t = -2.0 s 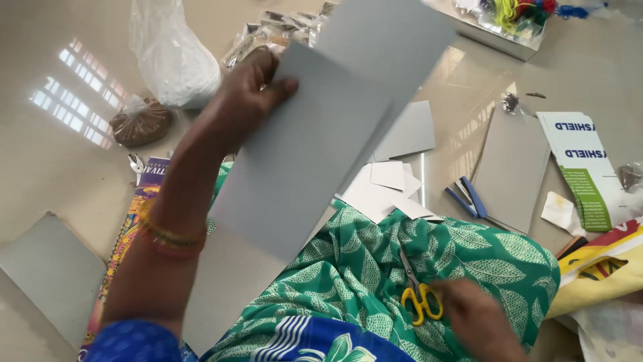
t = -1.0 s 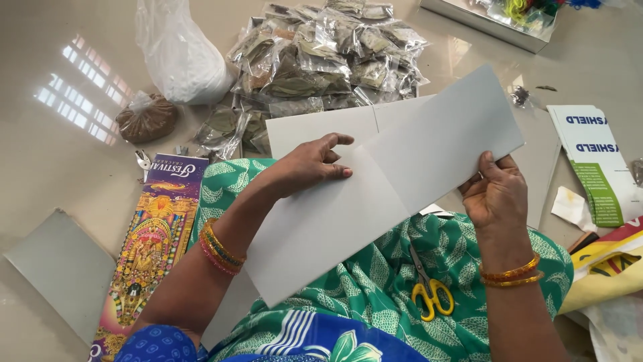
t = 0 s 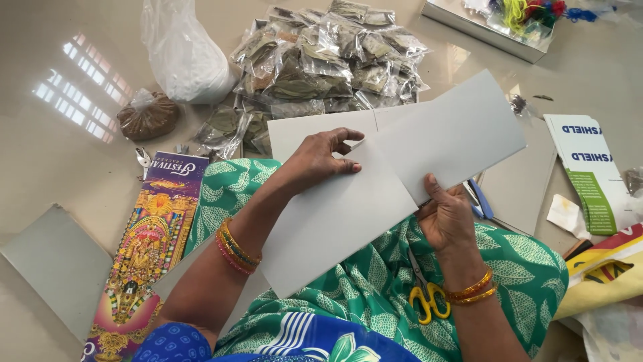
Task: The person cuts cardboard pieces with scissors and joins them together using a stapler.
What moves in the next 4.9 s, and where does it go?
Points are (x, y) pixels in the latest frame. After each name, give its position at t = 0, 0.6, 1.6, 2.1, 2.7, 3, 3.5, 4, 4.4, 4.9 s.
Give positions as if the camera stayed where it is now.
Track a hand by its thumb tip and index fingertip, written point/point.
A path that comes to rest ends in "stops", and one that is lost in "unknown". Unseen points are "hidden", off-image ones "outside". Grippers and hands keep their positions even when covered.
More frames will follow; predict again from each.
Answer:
two-piece grey cardboard strip: (394, 179) (383, 179) (372, 177) (364, 165) (157, 112) (251, 157) (386, 149) (398, 156) (435, 152) (323, 188)
colourful printed festival card: (146, 253) (146, 253) (146, 253) (146, 253) (146, 253) (146, 253) (162, 236) (127, 234) (212, 199) (177, 260)
left hand: (358, 169)/(362, 136) (350, 162)/(357, 155) (352, 159)/(351, 156) (342, 146)/(343, 143) (120, 90)/(109, 73) (213, 151)/(214, 140) (188, 226)/(133, 205) (165, 247)/(89, 216) (299, 219)/(259, 150) (175, 221)/(182, 218)
right hand: (431, 174)/(428, 162) (425, 175)/(427, 165) (407, 169)/(416, 158) (384, 179)/(395, 161) (356, 160)/(352, 155) (314, 170)/(302, 168) (403, 159)/(414, 167) (418, 163)/(423, 158) (462, 156)/(466, 151) (334, 195)/(342, 197)

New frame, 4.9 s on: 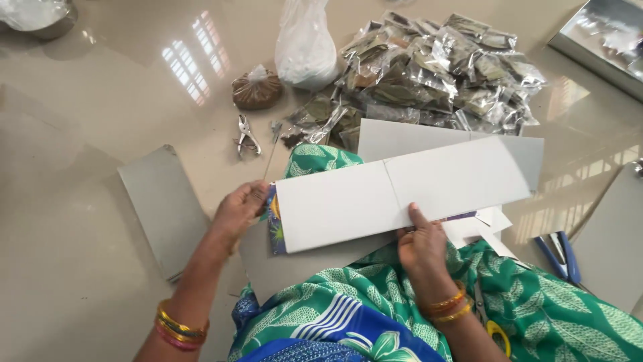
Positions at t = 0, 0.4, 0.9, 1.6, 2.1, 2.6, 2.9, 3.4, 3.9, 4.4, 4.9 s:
two-piece grey cardboard strip: (402, 194) (391, 204) (372, 212) (456, 172) (465, 180) (483, 183) (576, 296) (592, 276) (616, 185) (455, 155) (418, 172)
colourful printed festival card: (274, 219) (352, 220) (475, 222) (314, 160) stops
blue stapler: (560, 256) (560, 256) (560, 256) (560, 256) (560, 256) (560, 256) hidden hidden hidden (546, 245) (531, 204)
left hand: (264, 185)/(265, 184) (288, 205)/(271, 176) (290, 204)/(279, 176) (325, 152)/(308, 127) (440, 177)/(439, 170) (450, 183)/(447, 169) (492, 259)/(508, 251) (504, 222)/(520, 219) (517, 195)/(513, 181) (405, 143)/(408, 128) (395, 152)/(404, 137)
right hand: (412, 204)/(419, 209) (403, 217)/(407, 221) (394, 217)/(394, 224) (461, 206)/(462, 200) (466, 206)/(468, 200) (473, 219)/(475, 216) (567, 279)/(554, 252) (578, 279)/(564, 244) (566, 237)/(565, 222) (537, 249)/(561, 250) (529, 197)/(515, 184)

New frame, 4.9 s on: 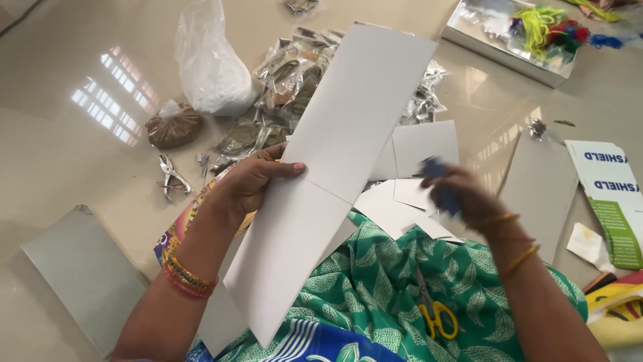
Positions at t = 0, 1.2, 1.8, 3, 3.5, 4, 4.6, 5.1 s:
two-piece grey cardboard strip: (330, 181) (342, 185) (343, 183) (357, 182) (373, 187) (378, 186) (390, 192) (401, 190)
blue stapler: (440, 185) (410, 188) (399, 205) (386, 225) (392, 233) (408, 250) (386, 227) (377, 221)
left hand: (302, 168)/(311, 151) (313, 168)/(316, 164) (315, 168)/(316, 160) (321, 175)/(325, 164) (338, 184)/(340, 173) (342, 183)/(343, 175) (357, 194)/(355, 182) (354, 198)/(349, 188)
right hand: (434, 181)/(423, 170) (386, 175)/(403, 162) (369, 199)/(386, 186) (375, 222)/(372, 217) (378, 231)/(381, 236) (398, 241)/(386, 226) (384, 218)/(382, 201) (368, 218)/(373, 207)

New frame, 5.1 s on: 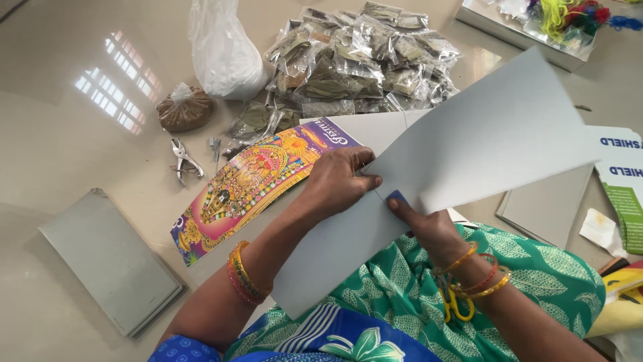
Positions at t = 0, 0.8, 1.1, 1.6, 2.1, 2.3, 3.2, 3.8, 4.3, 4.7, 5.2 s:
two-piece grey cardboard strip: (422, 176) (374, 166) (373, 144) (413, 158) (443, 155) (455, 131) (510, 146) stops
blue stapler: (401, 206) (422, 219) (471, 268) (556, 160) (552, 172) (551, 154) (493, 184) (499, 205) stops
long grey cardboard sheet: (236, 256) (236, 256) (236, 256) (236, 256) (236, 256) (236, 256) (283, 238) (274, 235) (250, 275) stops
short rectangular cardboard piece: hidden hidden hidden hidden hidden hidden (396, 195) (422, 185) (406, 136) (315, 147) (299, 171)
small cardboard offcuts: hidden hidden hidden hidden hidden hidden (429, 184) (446, 165) (461, 190) (477, 188) (508, 203)
left hand: (378, 182)/(372, 172) (384, 199)/(385, 202) (363, 164)/(355, 162) (394, 174)/(399, 146) (417, 176)/(421, 156) (410, 182)/(411, 163) (319, 285)/(283, 204) (331, 262)/(292, 184) (369, 142)/(368, 137) (288, 163)/(294, 159) (276, 182)/(281, 175)
right hand: (390, 203)/(394, 193) (412, 191)/(391, 200) (479, 264)/(429, 251) (477, 182)/(463, 158) (477, 182)/(485, 171) (486, 170)/(481, 167) (477, 187)/(520, 191) (471, 159)/(479, 152) (460, 150)/(455, 160) (412, 203)/(431, 200) (548, 187)/(547, 188)

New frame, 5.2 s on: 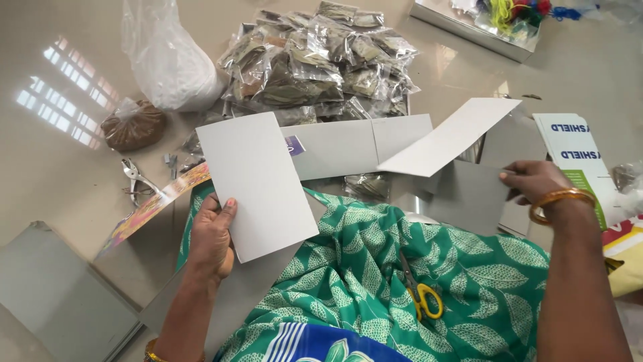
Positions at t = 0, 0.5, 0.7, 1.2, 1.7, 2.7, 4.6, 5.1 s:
two-piece grey cardboard strip: (452, 136) (452, 136) (452, 136) (452, 136) (452, 136) (452, 136) (452, 136) (458, 147)
short rectangular cardboard piece: (257, 186) (251, 226) (253, 234) (260, 235) (279, 231) (288, 214) (263, 222) (165, 255)
small cardboard offcuts: (467, 196) (421, 156) (397, 188) (412, 167) (398, 188) (391, 189) hidden hidden
left hand: (233, 200)/(238, 192) (211, 222)/(223, 219) (221, 230)/(237, 222) (235, 221)/(248, 203) (269, 203)/(270, 196) (268, 173)/(272, 161) (228, 211)/(217, 178) (127, 249)/(120, 219)
right hand: (502, 177)/(502, 178) (444, 179)/(445, 162) (404, 224)/(408, 189) (446, 172)/(448, 162) (435, 183)/(441, 173) (402, 198)/(410, 164) (607, 290)/(619, 289) (415, 194)/(421, 179)

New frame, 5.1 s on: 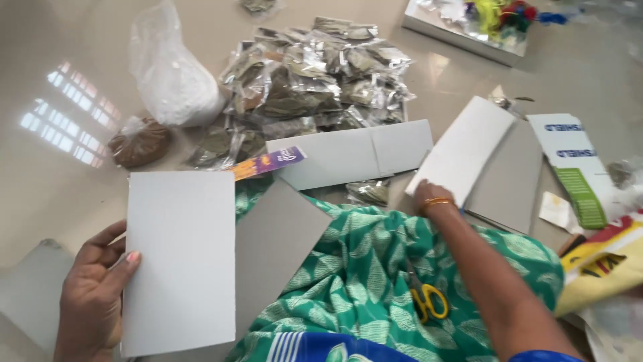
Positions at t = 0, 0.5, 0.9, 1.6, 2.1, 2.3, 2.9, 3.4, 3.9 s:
two-piece grey cardboard strip: (462, 151) (394, 45) (353, 113) stops
yellow-handled scissors: (423, 294) (423, 294) (423, 294) (423, 294) (423, 294) (423, 294) (429, 296) (548, 305) (547, 308)
long grey cardboard sheet: (271, 246) (271, 246) (271, 246) (271, 246) (271, 246) (271, 246) (270, 267) (237, 246) (235, 235)
short rectangular cardboard piece: (181, 261) (211, 283) (170, 267) (276, 209) (395, 264) stops
left hand: (142, 257)/(135, 227) (182, 268)/(183, 240) (129, 265)/(122, 237) (253, 202)/(256, 174) (377, 213)/(375, 195) (294, 229)/(259, 191) (260, 266)/(255, 233) (267, 256)/(219, 204) (261, 256)/(237, 197)
right hand: (421, 199)/(426, 183) (342, 37)/(357, 32) (412, 177)/(419, 161) unknown

